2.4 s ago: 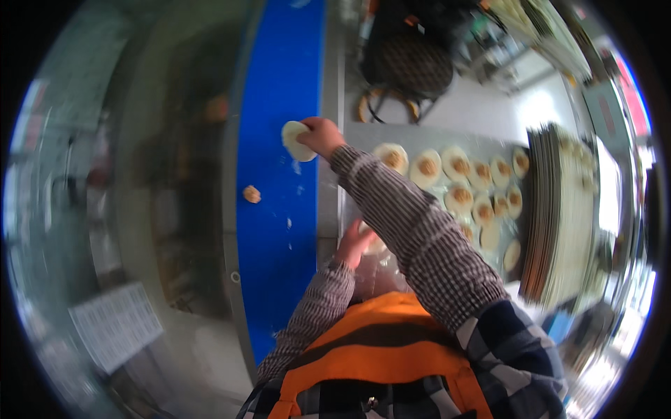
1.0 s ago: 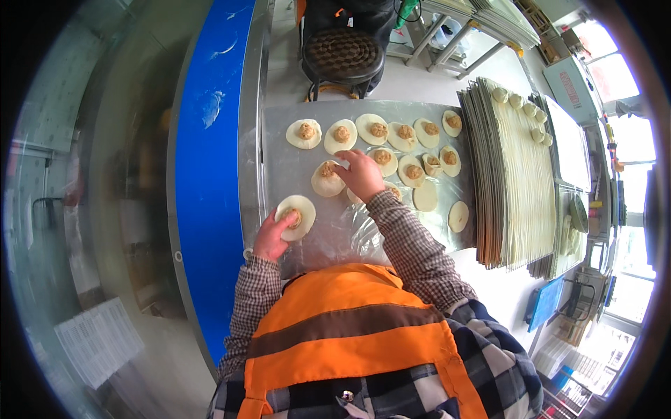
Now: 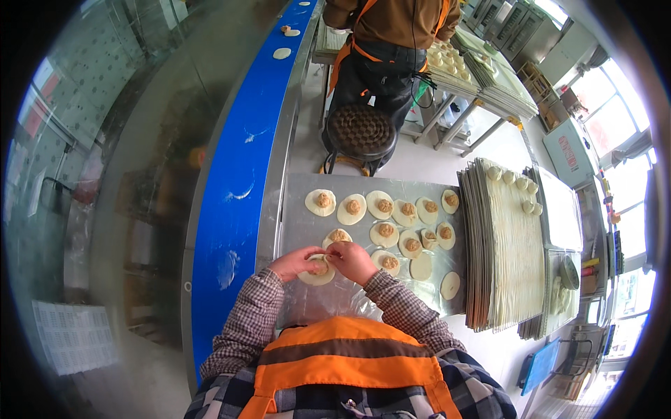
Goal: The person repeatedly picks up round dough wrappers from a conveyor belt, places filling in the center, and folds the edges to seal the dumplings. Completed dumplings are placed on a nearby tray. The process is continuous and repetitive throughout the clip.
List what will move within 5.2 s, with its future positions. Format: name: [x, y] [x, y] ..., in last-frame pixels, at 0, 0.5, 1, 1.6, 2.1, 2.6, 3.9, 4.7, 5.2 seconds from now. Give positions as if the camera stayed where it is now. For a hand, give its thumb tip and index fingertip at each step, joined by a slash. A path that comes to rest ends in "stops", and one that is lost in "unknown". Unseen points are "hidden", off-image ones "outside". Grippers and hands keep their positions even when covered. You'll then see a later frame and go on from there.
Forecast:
filled dough wrapper, partly pleated: [317, 269] [308, 268] [303, 261] [299, 258] [303, 261] [307, 246] stops
dough wrapper for a dumpling: [291, 32] [291, 32] [291, 32] [291, 32] [291, 32] [291, 32] [216, 307] [224, 359] [359, 283]
dough wrapper for a dumpling: [282, 53] [282, 53] [282, 53] [282, 53] [282, 53] [282, 53] [182, 369] outside [314, 289]
lump of meat filling: [285, 28] [285, 28] [285, 28] [285, 28] [285, 28] [285, 28] [167, 369] [246, 327] [310, 287]
left hand: [323, 266]/[326, 255] [314, 267]/[317, 260] [308, 262]/[310, 255] [305, 254]/[309, 254] [306, 256]/[312, 255] [241, 172]/[231, 169] [229, 368]/[214, 364] outside [294, 312]/[286, 297]
right hand: [330, 258]/[330, 253] [321, 260]/[320, 256] [315, 256]/[314, 251] [310, 254]/[310, 249] [310, 253]/[312, 251] [325, 250]/[329, 242] [231, 309]/[216, 294] [235, 375]/[224, 363] [363, 289]/[364, 277]

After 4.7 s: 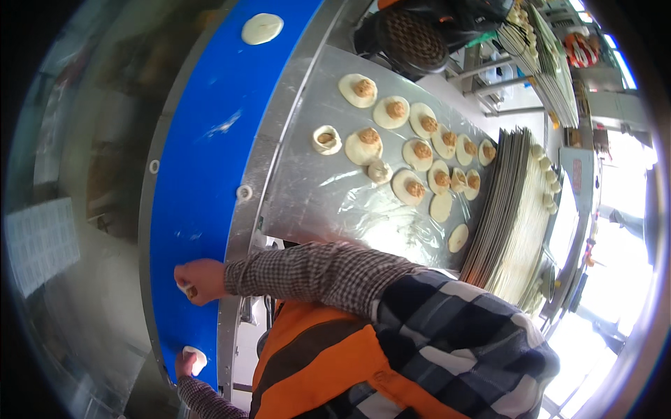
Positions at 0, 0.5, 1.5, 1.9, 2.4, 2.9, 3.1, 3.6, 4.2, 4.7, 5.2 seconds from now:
dough wrapper for a dumpling: [187, 288] [376, 206] [375, 213] stops
dough wrapper for a dumpling: [195, 360] [334, 215] [318, 182] [330, 177] [349, 190] [380, 212] [428, 233] [428, 233] [431, 239] stops
plain round dough wrapper: [262, 28] [262, 28] [190, 244] [220, 209] [455, 241] [438, 240] stops
lump of meat filling: [240, 258] [326, 214] hidden hidden [349, 201] [382, 220] [429, 243] hidden hidden hidden hidden
left hand: [195, 355]/[185, 353] [286, 223]/[278, 200] [319, 193]/[313, 184] [303, 199]/[289, 186] [304, 195]/[289, 176] [309, 187]/[312, 181] [341, 205]/[341, 187] [378, 212]/[374, 193] [383, 220]/[380, 199] [391, 224]/[387, 203] [392, 218]/[386, 193]
right hand: [197, 297]/[185, 279] [375, 214]/[379, 199] [194, 230]/[186, 222] [231, 207]/[217, 198] [460, 253]/[463, 244] [445, 234]/[443, 227] [407, 191]/[396, 185] [397, 196]/[393, 194] [400, 207]/[399, 202] stops

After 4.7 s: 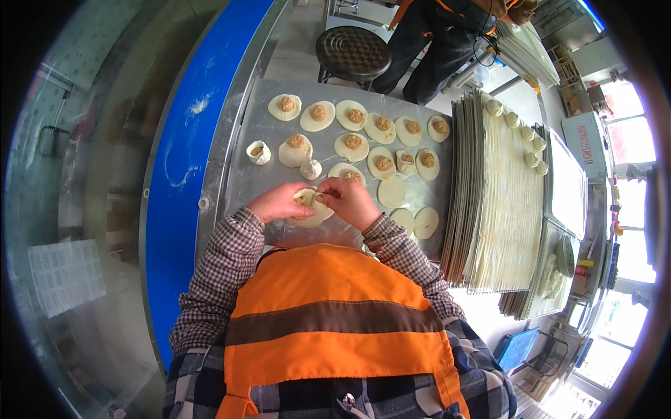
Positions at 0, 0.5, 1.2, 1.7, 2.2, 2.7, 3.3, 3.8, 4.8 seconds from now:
dough wrapper for a dumpling: [306, 204] [308, 203] [301, 191] [317, 190] [327, 195] [321, 193] [319, 190] [309, 193] [313, 196]
left hand: [312, 209]/[315, 192] [312, 203]/[313, 185] [301, 193]/[309, 181] [314, 192]/[324, 179] [328, 195]/[333, 185] [323, 190]/[326, 183] [315, 185]/[326, 178] [296, 161]/[320, 178] [307, 173]/[321, 180]
right hand: [320, 198]/[321, 193] [323, 195]/[323, 190] [321, 192]/[321, 186] [333, 195]/[337, 190] [343, 200]/[341, 192] [335, 195]/[334, 194] [333, 191]/[332, 188] [322, 197]/[323, 188] [329, 199]/[329, 193]

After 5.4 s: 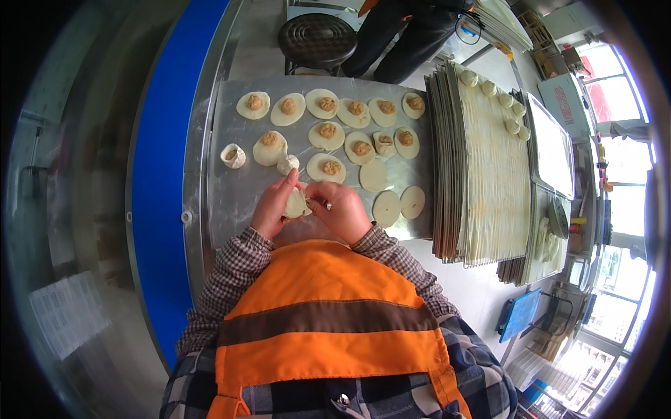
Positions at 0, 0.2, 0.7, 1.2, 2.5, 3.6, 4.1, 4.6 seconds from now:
dough wrapper for a dumpling: [296, 203] [300, 195] [295, 198] [297, 204] [501, 136] [498, 120] stops
left hand: [293, 171]/[305, 187] [292, 169]/[305, 182] [287, 170]/[298, 181] [289, 169]/[307, 184] [373, 158]/[374, 152] [299, 201]/[285, 188] [293, 201]/[295, 189] [301, 208]/[303, 191]
right hand: [311, 204]/[311, 198] [312, 202]/[313, 196] [304, 212]/[305, 195] [311, 209]/[305, 197] [486, 140]/[498, 129] [377, 190]/[374, 177] [308, 195]/[310, 191] [311, 195]/[311, 189]

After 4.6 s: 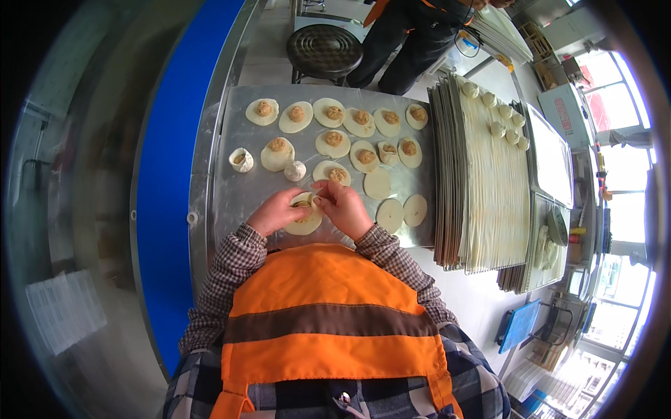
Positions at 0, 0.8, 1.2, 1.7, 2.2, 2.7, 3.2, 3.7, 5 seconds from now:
dough wrapper for a dumpling: [303, 215] [306, 214] [305, 213] [306, 207] [313, 195] [311, 203] [314, 213] [311, 208] [311, 221]
left hand: [307, 213]/[309, 197] [309, 210]/[313, 198] [312, 213]/[315, 201] [312, 206]/[314, 200] [310, 198]/[312, 188] [309, 196]/[316, 190] [311, 201]/[320, 200] [292, 182]/[310, 207] [296, 196]/[312, 208]
right hand: [318, 200]/[318, 194] [322, 205]/[322, 200] [320, 203]/[320, 198] [319, 202]/[319, 196] [324, 196]/[324, 201] [324, 204]/[324, 201] [324, 210]/[323, 202] [321, 208]/[322, 202] [322, 221]/[322, 213]

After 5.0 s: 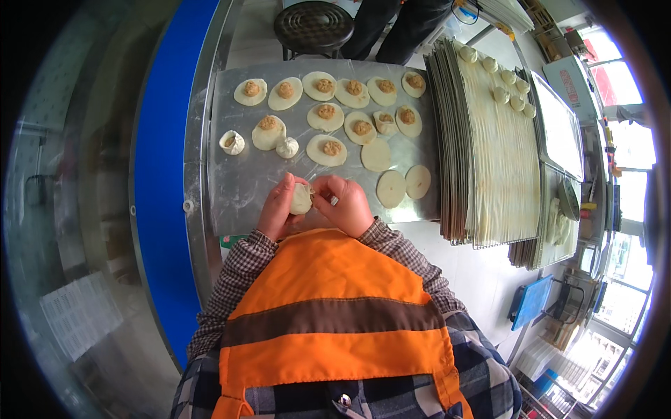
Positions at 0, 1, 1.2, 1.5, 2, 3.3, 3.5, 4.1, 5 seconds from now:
filled dough wrapper, partly pleated: [232, 142] [232, 142] [232, 142] [232, 142] [232, 142] [232, 142] [232, 146] [238, 157] [327, 172]
dough wrapper for a dumpling: [300, 198] [301, 196] [306, 200] [347, 189] [474, 103] [476, 88] [476, 86] [476, 86] [474, 78]
sealed pleated dumpling: [287, 147] [287, 147] [287, 147] [287, 147] [287, 147] [286, 151] [309, 145] [484, 115] [479, 114]
left hand: [286, 173]/[306, 185] [289, 165]/[305, 180] [304, 166]/[318, 186] [332, 153]/[353, 171] [377, 119]/[391, 124] [216, 147]/[211, 144] [228, 144]/[229, 143] [219, 161]/[224, 156] [278, 183]/[288, 174]
right hand: [315, 197]/[315, 189] [309, 201]/[307, 188] [316, 210]/[311, 196] [354, 198]/[356, 190] [465, 111]/[472, 97] [285, 165]/[288, 147] [302, 157]/[312, 133] [474, 118]/[484, 110] [463, 84]/[471, 72]

